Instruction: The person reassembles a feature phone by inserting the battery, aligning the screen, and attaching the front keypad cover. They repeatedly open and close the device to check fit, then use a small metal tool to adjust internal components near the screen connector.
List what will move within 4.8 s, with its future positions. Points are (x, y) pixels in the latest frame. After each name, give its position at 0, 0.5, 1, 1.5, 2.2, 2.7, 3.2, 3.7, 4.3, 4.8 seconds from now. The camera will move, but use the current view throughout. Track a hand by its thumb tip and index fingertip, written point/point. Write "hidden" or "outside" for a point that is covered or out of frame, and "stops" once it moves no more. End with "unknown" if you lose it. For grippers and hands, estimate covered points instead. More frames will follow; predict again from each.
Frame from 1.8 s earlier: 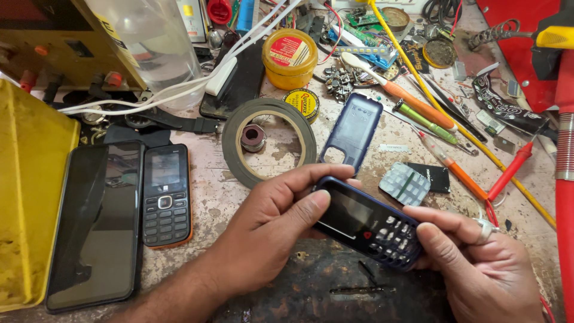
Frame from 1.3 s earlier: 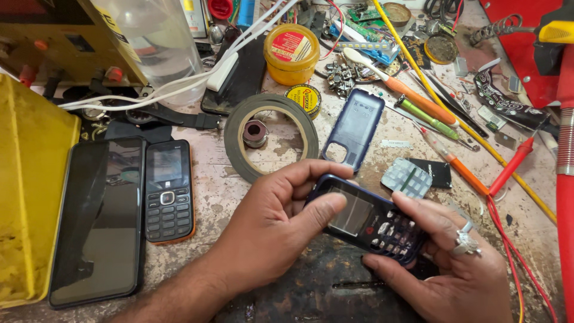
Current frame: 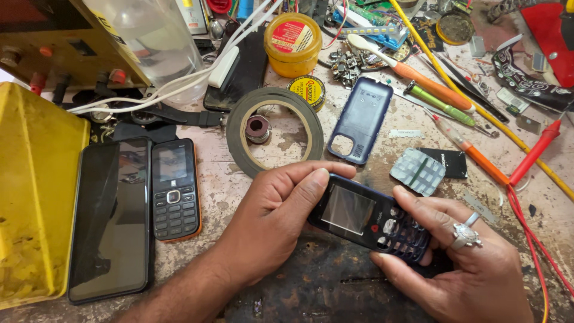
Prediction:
feature phone body with screen and circuit board: (366, 221) (369, 224) (371, 231) (360, 240) (313, 236) (306, 234) (307, 234) (308, 233) (308, 231) (315, 238)
dark blue phone front cover: (370, 219) (371, 220) (375, 212) (453, 154) (436, 163) stops
left hand: (327, 175)/(355, 180) (328, 177)/(359, 179) (318, 206)/(351, 163) (338, 227)/(347, 154) (294, 183)/(341, 192) (293, 179)/(332, 189) (294, 182)/(335, 189) (292, 180)/(333, 186) (291, 181)/(331, 186) (298, 194)/(338, 196)
right hand: (382, 261)/(399, 192) (381, 263)/(401, 195) (384, 274)/(407, 206) (437, 221)/(495, 165) (366, 217)/(355, 199) (351, 211)/(343, 199) (351, 212)/(342, 199) (350, 211)/(342, 195) (353, 204)/(343, 195) (372, 218)/(360, 206)

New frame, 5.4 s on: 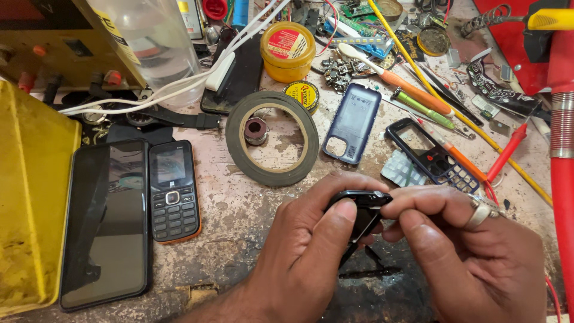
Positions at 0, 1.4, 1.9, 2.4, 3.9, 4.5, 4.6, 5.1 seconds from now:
feature phone body with screen and circuit board: (361, 217) (368, 237) (366, 227) (331, 210) (344, 214) (339, 215) stops
left hand: (348, 207)/(380, 196) (370, 254)/(379, 204) (356, 249)/(374, 200) (312, 167)/(352, 166) (330, 166)/(372, 172) (322, 168)/(363, 176) stops
right hand: (413, 220)/(395, 213) (410, 240)/(397, 203) (403, 225)/(387, 183) (362, 197)/(369, 170) (377, 188)/(377, 174) (367, 201)/(373, 176) stops

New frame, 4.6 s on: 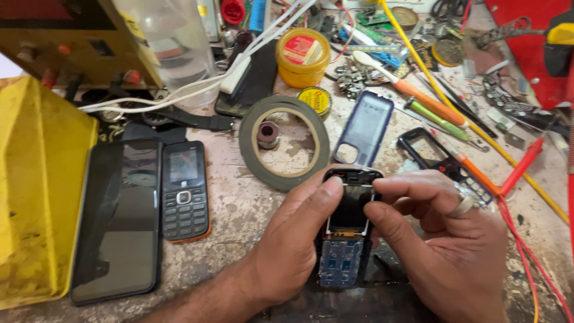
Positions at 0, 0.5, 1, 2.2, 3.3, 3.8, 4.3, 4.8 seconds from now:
feature phone body with screen and circuit board: (346, 229) (348, 231) (334, 221) (357, 206) (358, 208) (357, 210) (362, 210) (364, 210)
left hand: (333, 179)/(375, 189) (331, 179)/(372, 192) (317, 168)/(357, 177) (342, 180)/(379, 161) (340, 178)/(381, 157) (343, 186)/(379, 161) (352, 187)/(385, 165) (352, 189)/(385, 170)
right hand: (375, 213)/(383, 188) (377, 212)/(382, 188) (359, 241)/(365, 174) (380, 218)/(403, 167) (381, 226)/(405, 152) (382, 222)/(396, 166) (385, 221)/(398, 166) (387, 223)/(403, 169)

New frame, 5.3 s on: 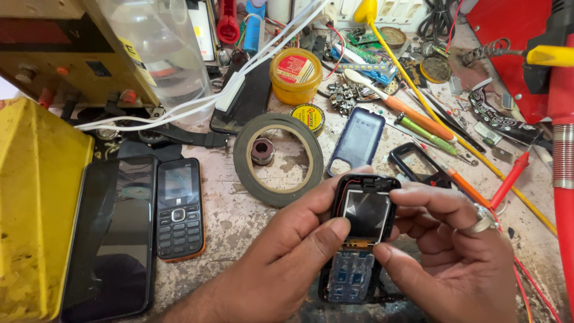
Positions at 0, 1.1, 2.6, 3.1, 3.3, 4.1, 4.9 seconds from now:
feature phone body with screen and circuit board: (360, 240) (358, 239) (359, 253) (333, 237) (334, 236) (328, 244) (324, 255)
dark blue phone front cover: (426, 173) (426, 173) (426, 173) (426, 173) (443, 188) (439, 191) (437, 205)
left hand: (343, 225)/(376, 192) (357, 224)/(373, 189) (364, 237)/(379, 203) (342, 219)/(348, 192) (345, 217)/(350, 191) (338, 220)/(344, 201) (316, 217)/(342, 197)
right hand: (382, 252)/(400, 196) (383, 245)/(403, 196) (379, 230)/(381, 191) (434, 204)/(469, 166) (435, 208)/(464, 171) (427, 216)/(460, 174) (425, 223)/(452, 186)

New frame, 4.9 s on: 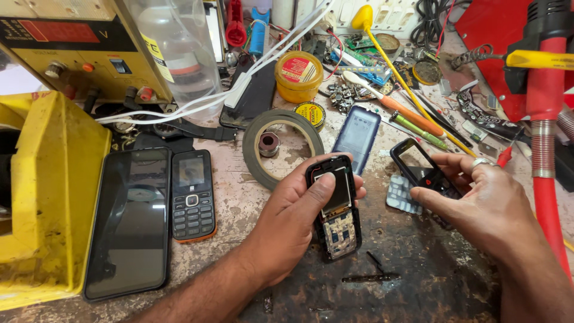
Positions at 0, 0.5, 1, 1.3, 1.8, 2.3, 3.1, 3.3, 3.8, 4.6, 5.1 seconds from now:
feature phone body with screen and circuit board: (335, 208) (338, 201) (338, 191) (346, 190) (359, 195) (369, 185) (364, 191) (374, 193) (374, 187) (381, 180) (385, 184)
dark blue phone front cover: (428, 179) (349, 195) (340, 180) (351, 177) (365, 182) (373, 169) (363, 175) (377, 177) (380, 171) (390, 162) (395, 168)
left hand: (328, 175)/(348, 163) (283, 153)/(342, 154) (301, 151)/(345, 143) (311, 145)/(355, 143) (326, 150)/(364, 154) (363, 171)/(376, 149) (337, 152)/(363, 146) (340, 155)/(366, 149) (341, 152)/(363, 149) (349, 146)/(370, 140) (377, 187)/(373, 132)
right hand: (418, 194)/(441, 163) (335, 232)/(372, 175) (323, 222)/(362, 170) (329, 219)/(367, 169) (342, 220)/(377, 168) (362, 214)/(395, 178) (352, 218)/(378, 170) (363, 218)/(390, 169) (361, 215)/(389, 166) (368, 210)/(402, 163) (370, 218)/(407, 167)

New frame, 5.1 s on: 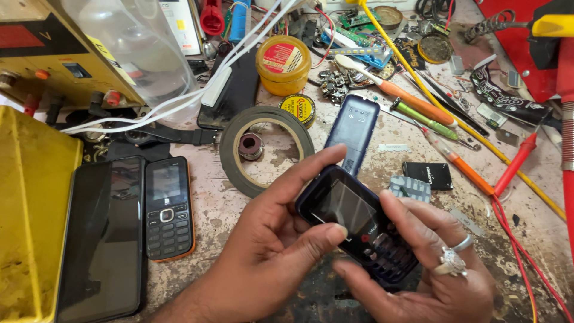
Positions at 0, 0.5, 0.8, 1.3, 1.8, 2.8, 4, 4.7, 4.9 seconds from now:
feature phone body with screen and circuit board: (359, 226) (368, 227) (367, 226) (359, 228) (359, 232) (333, 261) (288, 296) (319, 315) (322, 304)
dark blue phone front cover: (361, 225) (370, 226) (369, 225) (362, 226) (361, 229) (437, 211) (437, 236) stops
left hand: (343, 238)/(343, 156) (338, 221)/(352, 159) (319, 201)/(345, 157) (318, 202)/(338, 159) (342, 240)/(344, 162) (303, 255)/(309, 177) (275, 287)/(275, 215) (316, 309)/(281, 235) (297, 303)/(280, 239)
right hand: (344, 265)/(390, 202) (351, 260)/(395, 199) (350, 262)/(390, 202) (343, 260)/(385, 201) (345, 264)/(387, 208) (421, 230)/(458, 188) outside/(351, 283) outside/(360, 320) outside/(354, 307)

